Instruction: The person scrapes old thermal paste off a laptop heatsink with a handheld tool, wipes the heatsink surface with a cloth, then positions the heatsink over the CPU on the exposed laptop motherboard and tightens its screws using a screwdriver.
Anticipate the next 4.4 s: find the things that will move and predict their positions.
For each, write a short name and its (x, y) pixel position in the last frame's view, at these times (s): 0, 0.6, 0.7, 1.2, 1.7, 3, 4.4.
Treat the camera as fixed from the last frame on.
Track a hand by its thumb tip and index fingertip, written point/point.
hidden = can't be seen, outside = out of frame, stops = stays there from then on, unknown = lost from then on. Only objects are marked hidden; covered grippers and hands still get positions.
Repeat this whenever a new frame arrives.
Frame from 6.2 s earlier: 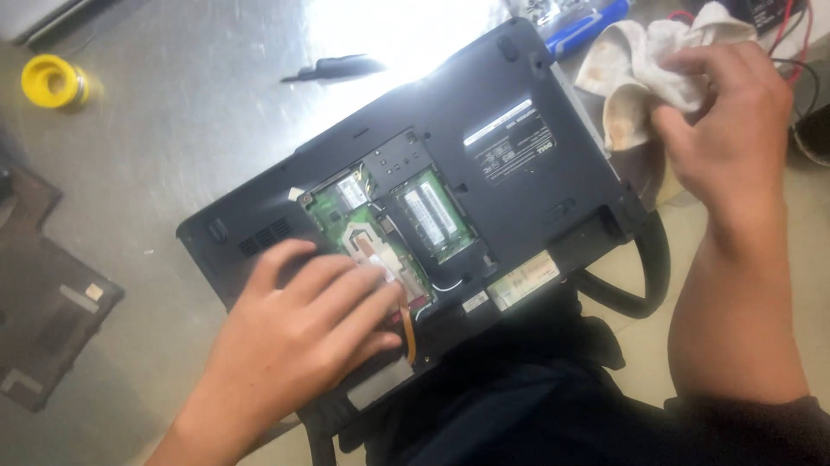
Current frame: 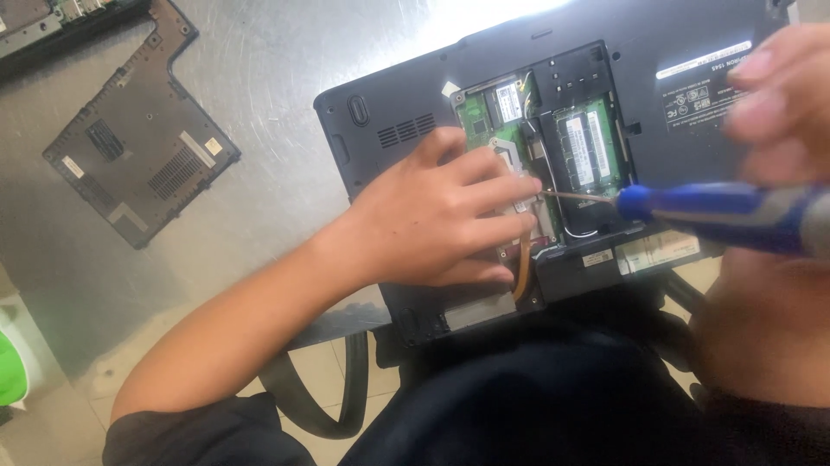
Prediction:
blue and grey screwdriver: (694, 210) (697, 205) (697, 214) (688, 215) (682, 230) (719, 278) (679, 294)
left hand: (506, 282)/(520, 225) (507, 279)/(515, 226) (507, 279)/(515, 226) (507, 278)/(516, 224) (507, 279)/(517, 224) (506, 288)/(541, 236) (504, 286)/(538, 227)
right hand: (735, 205)/(738, 160) (744, 268)/(759, 183) (723, 298)/(751, 180) (751, 287)/(747, 179) (746, 242)/(666, 193) (728, 322)/(733, 264) (685, 337)/(724, 324)

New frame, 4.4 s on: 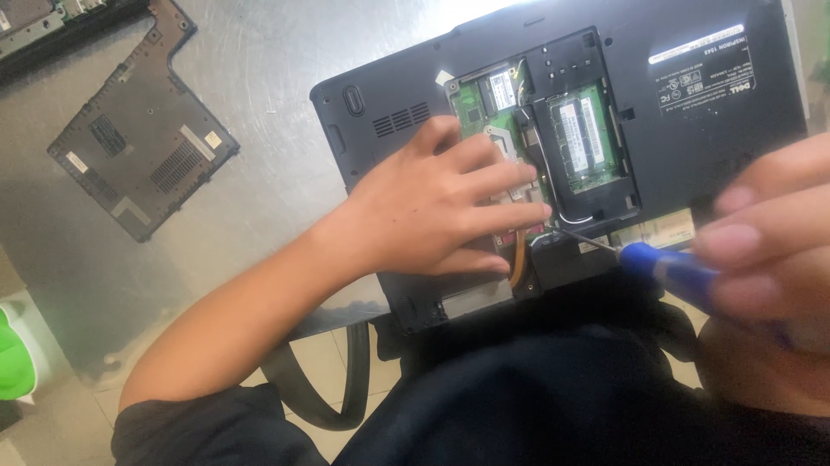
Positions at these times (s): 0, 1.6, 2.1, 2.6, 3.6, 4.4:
blue and grey screwdriver: (681, 276) (700, 271) (694, 253) (688, 262) (652, 285) (639, 285)
left hand: (507, 273)/(539, 213) (507, 269)/(500, 209) (507, 266)/(494, 209) (509, 266)/(496, 209) (505, 265)/(500, 205) (504, 265)/(503, 207)
right hand: (688, 319)/(727, 303) (727, 326)/(777, 276) (692, 294)/(737, 251) (723, 273)/(722, 246) (665, 297)/(690, 257) (654, 301)/(663, 255)

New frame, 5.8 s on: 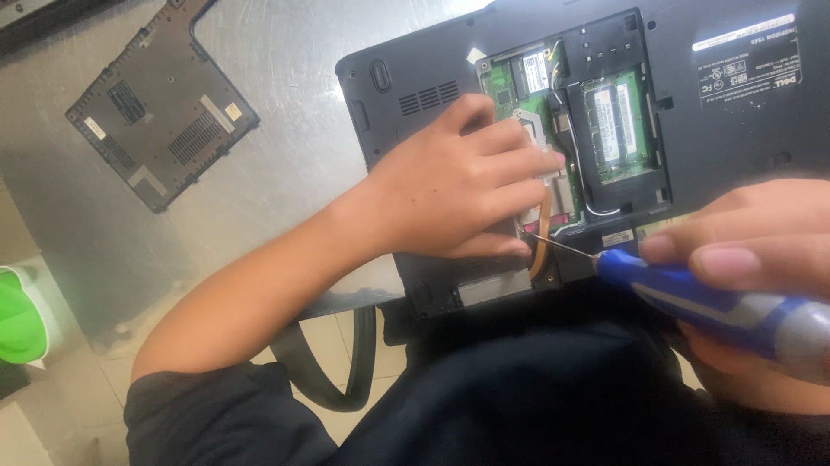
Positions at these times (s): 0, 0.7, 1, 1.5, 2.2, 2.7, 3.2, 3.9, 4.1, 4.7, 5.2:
blue and grey screwdriver: (668, 287) (644, 288) (643, 284) (660, 279) (646, 284) (653, 274) (633, 285) (657, 266) (650, 270) (658, 256) (638, 281)
left hand: (526, 255)/(528, 194) (538, 227)/(523, 197) (545, 249)/(519, 201) (520, 234)/(496, 215) (524, 275)/(507, 194) (531, 285)/(505, 194) (534, 274)/(529, 184) (538, 284)/(567, 166) (533, 279)/(580, 124) (528, 277)/(551, 120) (527, 266)/(526, 149)
right hand: (703, 327)/(698, 253) (752, 332)/(680, 304) (722, 314)/(691, 301) (682, 303)/(727, 249) (769, 313)/(696, 274) (664, 332)/(783, 309) (681, 323)/(729, 308) (703, 326)/(775, 271) (733, 305)/(776, 285) (648, 264)/(767, 274) (640, 315)/(752, 311)

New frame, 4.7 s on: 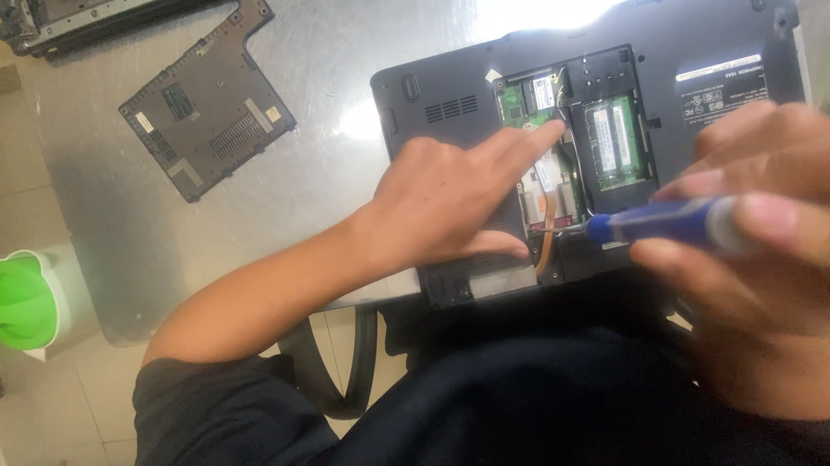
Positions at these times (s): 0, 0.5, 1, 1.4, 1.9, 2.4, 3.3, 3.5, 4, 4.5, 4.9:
blue and grey screwdriver: (648, 224) (632, 241) (613, 237) (692, 233) (678, 190) (674, 186) (618, 184) (621, 168) (641, 185) (641, 164) (620, 170)
left hand: (532, 269)/(555, 126) (532, 258)/(533, 152) (530, 258)/(534, 153) (530, 257)/(532, 153) (530, 260)/(526, 153) (528, 257)/(522, 154) (528, 249)/(526, 152) (530, 248)/(528, 151) (531, 244)/(526, 148) (533, 244)/(523, 146) (534, 245)/(518, 151)
right hand: (641, 241)/(733, 219) (635, 280)/(722, 245) (607, 249)/(635, 199) (656, 270)/(676, 196) (638, 210)/(667, 156) (636, 203)/(660, 148) (620, 224)/(687, 177) (645, 199)/(700, 155) (637, 242)/(721, 179) (687, 221)/(750, 148) (638, 246)/(700, 171)

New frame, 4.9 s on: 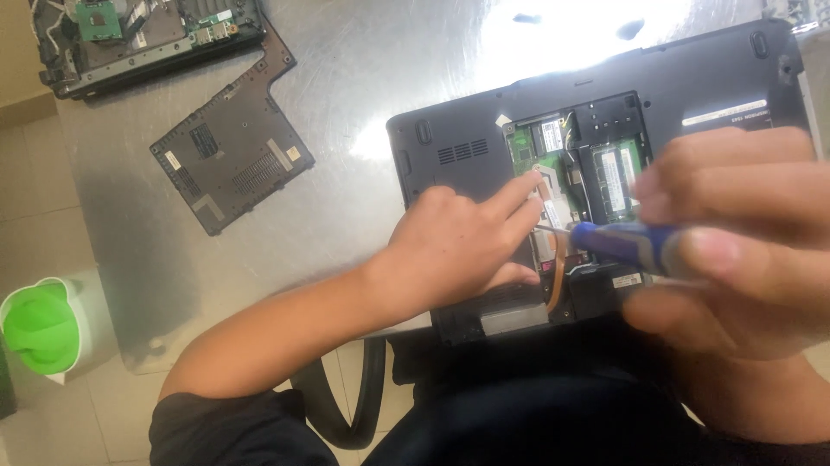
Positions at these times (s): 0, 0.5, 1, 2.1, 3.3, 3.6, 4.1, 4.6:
blue and grey screwdriver: (616, 242) (619, 243) (615, 246) hidden (673, 166) (633, 179) (637, 163) (657, 152)
right hand: (636, 311)/(688, 255) (647, 289)/(698, 237) (637, 266)/(691, 243) unknown

